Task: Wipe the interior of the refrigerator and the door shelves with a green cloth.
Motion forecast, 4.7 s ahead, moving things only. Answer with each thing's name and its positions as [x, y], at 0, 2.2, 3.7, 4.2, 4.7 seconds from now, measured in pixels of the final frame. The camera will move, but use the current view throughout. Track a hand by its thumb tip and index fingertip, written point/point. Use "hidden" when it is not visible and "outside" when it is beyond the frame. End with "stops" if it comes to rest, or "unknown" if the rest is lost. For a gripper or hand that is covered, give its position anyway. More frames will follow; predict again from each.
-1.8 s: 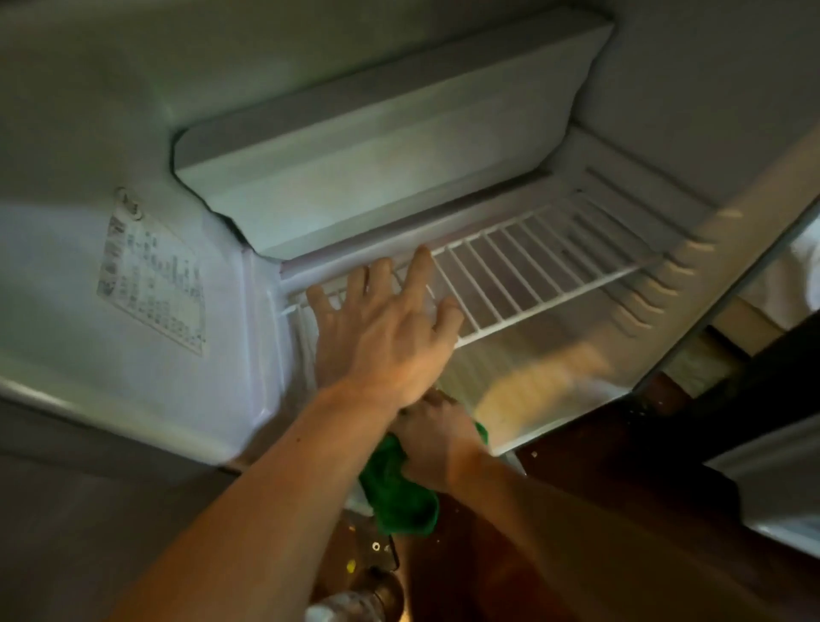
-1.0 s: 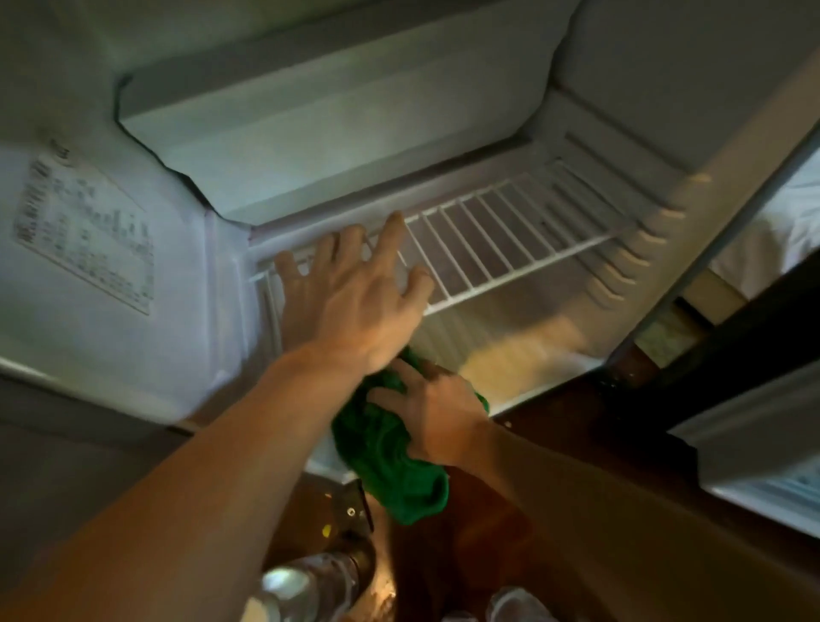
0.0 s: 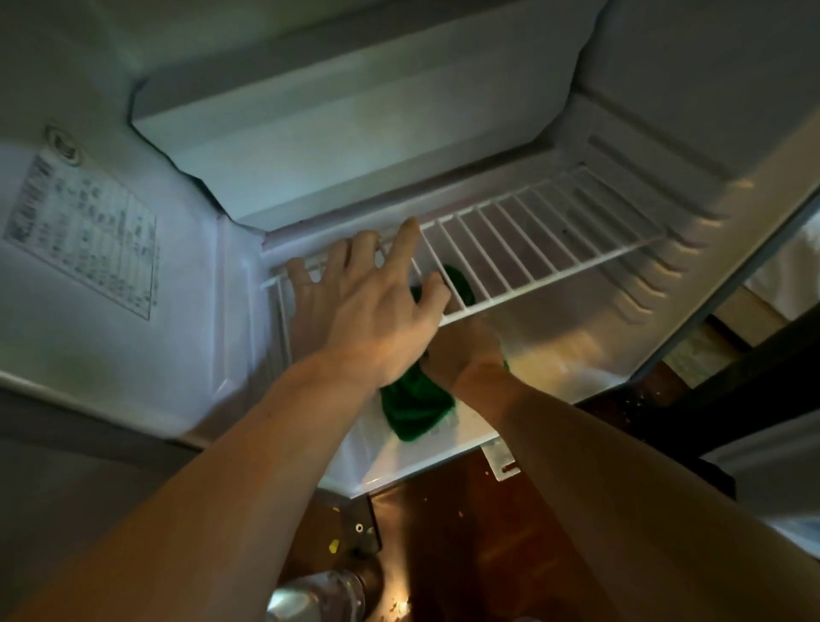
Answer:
green cloth: [425, 372] [378, 439] [445, 387] [443, 418] [441, 453]
right hand: [415, 347]/[421, 306] [365, 413]/[355, 364] [424, 357]/[438, 308] unknown

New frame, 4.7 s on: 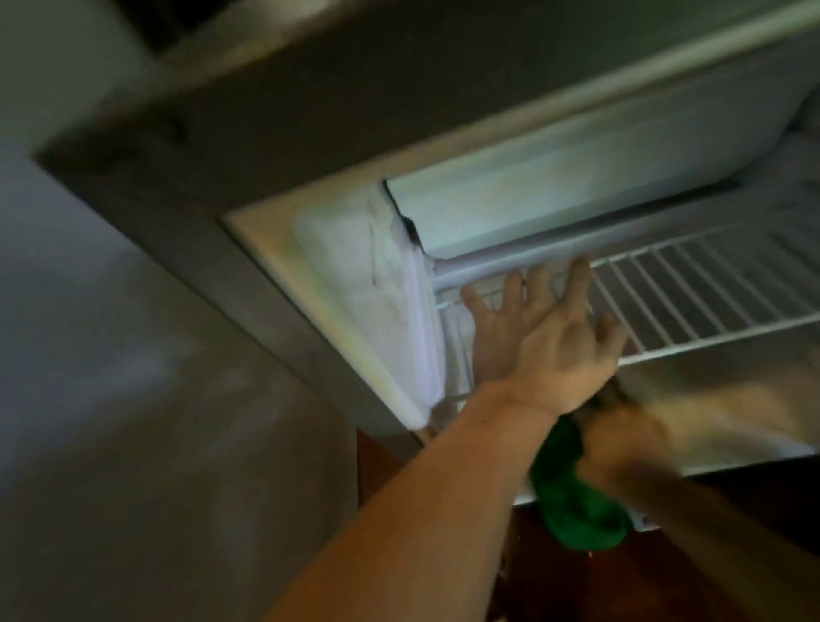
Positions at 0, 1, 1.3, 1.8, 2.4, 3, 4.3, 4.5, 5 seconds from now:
green cloth: [577, 487] [412, 274] [438, 316] [421, 324] [592, 316] [620, 298] outside outside outside
left hand: [603, 318]/[576, 259] outside outside outside outside outside outside outside outside
right hand: [585, 443]/[568, 388] [393, 78]/[399, 125] [428, 214]/[410, 222] [411, 230]/[406, 244] [673, 277]/[662, 228] [615, 373]/[526, 314] outside outside outside

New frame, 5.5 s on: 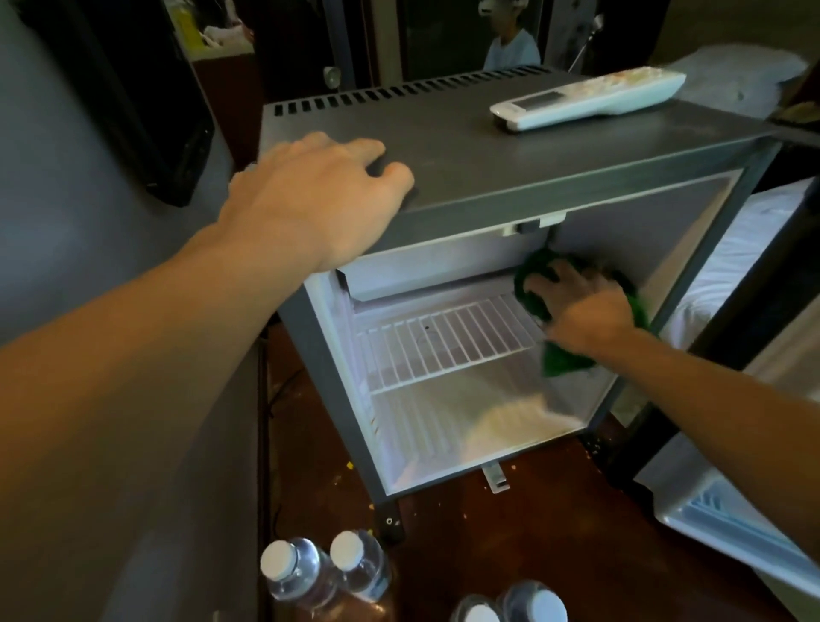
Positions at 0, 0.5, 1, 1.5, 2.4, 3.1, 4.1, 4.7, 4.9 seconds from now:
green cloth: [574, 308] [448, 345] [424, 411] [462, 407] [489, 450] outside outside outside outside
left hand: [399, 156]/[382, 130] [396, 158]/[381, 132] [401, 159]/[386, 137] [397, 160]/[383, 134] [379, 153]/[377, 173] outside outside outside outside
right hand: [548, 321]/[536, 286] [434, 345]/[432, 299] [423, 451]/[404, 454] [465, 421]/[441, 399] [477, 446]/[457, 418] outside outside outside outside

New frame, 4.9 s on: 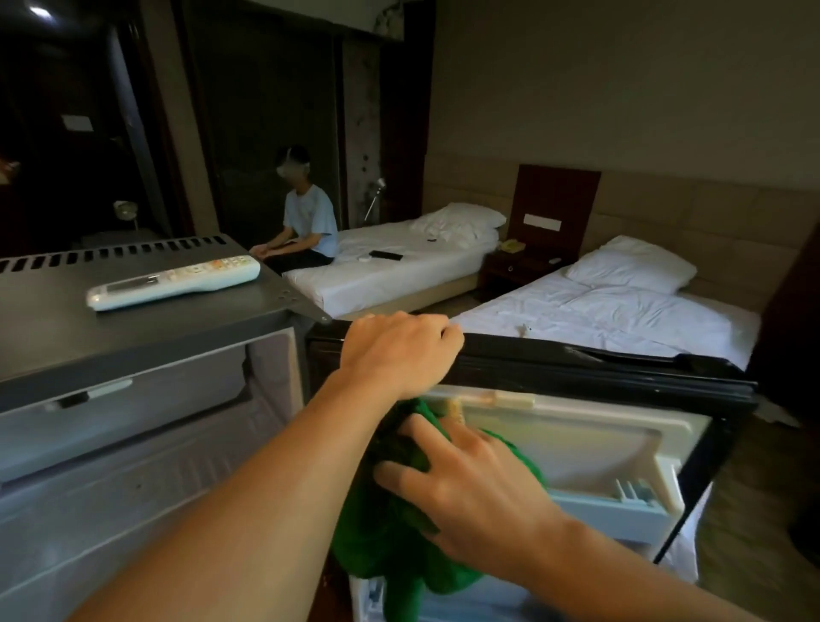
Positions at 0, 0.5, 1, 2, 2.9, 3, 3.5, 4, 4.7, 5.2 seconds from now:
green cloth: [410, 510] [583, 508] [404, 495] [482, 503] [537, 488] [498, 491] [409, 512] [553, 487] [437, 490] [554, 493]
left hand: [452, 318]/[441, 347] [453, 315]/[442, 345] [453, 317]/[447, 335] [451, 316]/[445, 333] [450, 316]/[447, 306] [449, 317]/[449, 303] [457, 319]/[449, 316] [463, 314]/[449, 316] [459, 311]/[445, 318] [456, 314]/[444, 324]
right hand: [410, 525]/[375, 471] [613, 539]/[570, 457] [407, 504]/[375, 441] [488, 504]/[470, 451] [548, 474]/[552, 425] [509, 478]/[510, 427] [419, 523]/[417, 444] [565, 480]/[582, 420] [434, 503]/[441, 440] [561, 480]/[580, 418]

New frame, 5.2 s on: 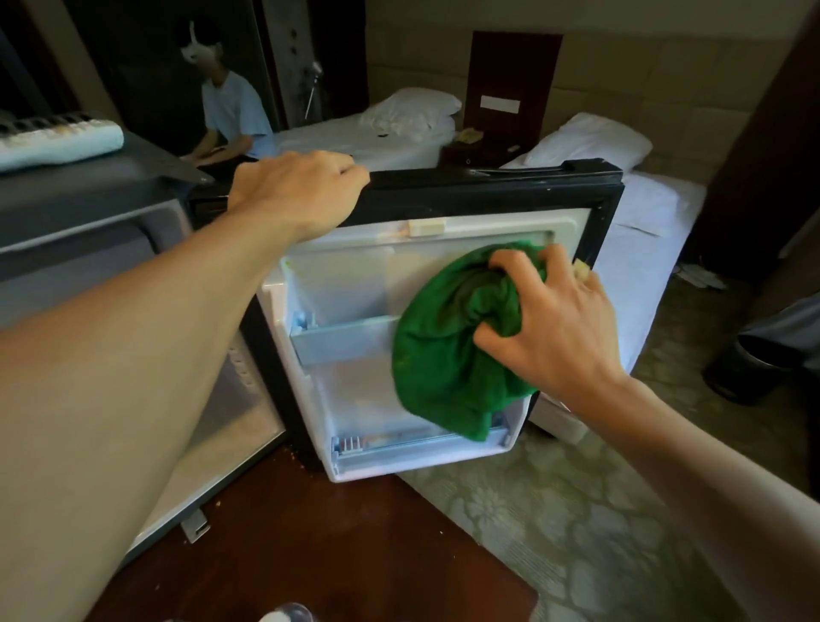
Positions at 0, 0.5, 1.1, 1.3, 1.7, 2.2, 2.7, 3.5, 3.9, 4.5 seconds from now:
green cloth: [471, 336] [332, 344] [407, 331] [332, 346] [442, 335] [362, 335] [465, 333] [359, 346] [460, 317] [348, 347]
left hand: [359, 161]/[354, 182] [357, 157]/[349, 168] [359, 157]/[351, 172] [358, 157]/[350, 173] [354, 156]/[351, 184] [356, 155]/[347, 175] [357, 154]/[352, 179] [356, 156]/[348, 185] [353, 154]/[347, 177] [348, 152]/[337, 174]
right hand: [476, 322]/[497, 263] [311, 370]/[315, 300] [391, 310]/[413, 264] [312, 366]/[322, 301] [444, 317]/[464, 260] [342, 352]/[354, 292] [461, 308]/[478, 258] [360, 353]/[370, 282] [443, 299]/[459, 257] [345, 364]/[340, 306]

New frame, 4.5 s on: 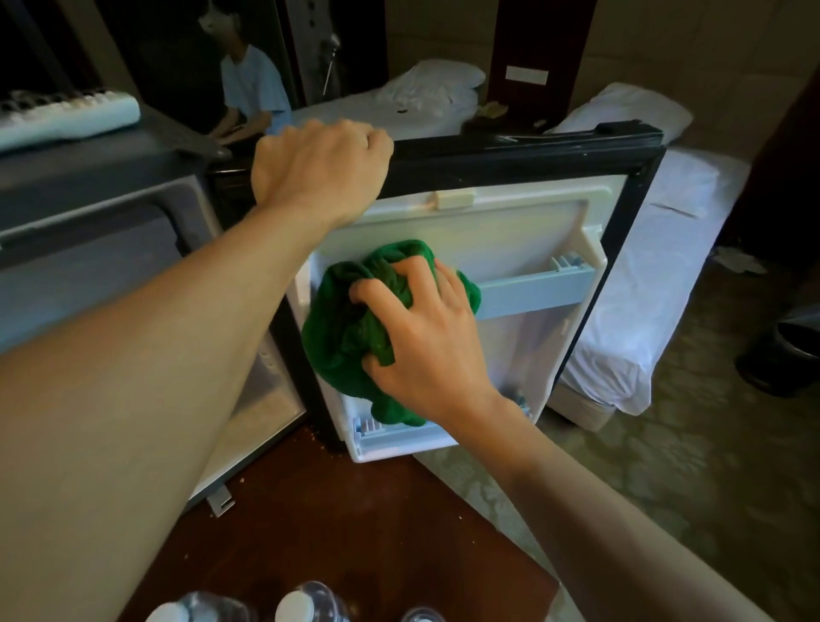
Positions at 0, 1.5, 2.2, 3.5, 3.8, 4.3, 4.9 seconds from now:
green cloth: [369, 331] [413, 382] [384, 402] [379, 401] [475, 348] [419, 376] [396, 394]
left hand: [370, 121]/[358, 146] [446, 292]/[458, 262] [444, 299]/[458, 265] [445, 300]/[459, 277] [444, 299]/[458, 280] [451, 298]/[462, 276] [451, 291]/[459, 273]
right hand: [366, 348]/[362, 288] [417, 398]/[404, 358] [404, 364]/[445, 341] [395, 350]/[395, 357] [511, 288]/[501, 291] [462, 328]/[428, 323] [441, 354]/[423, 355]

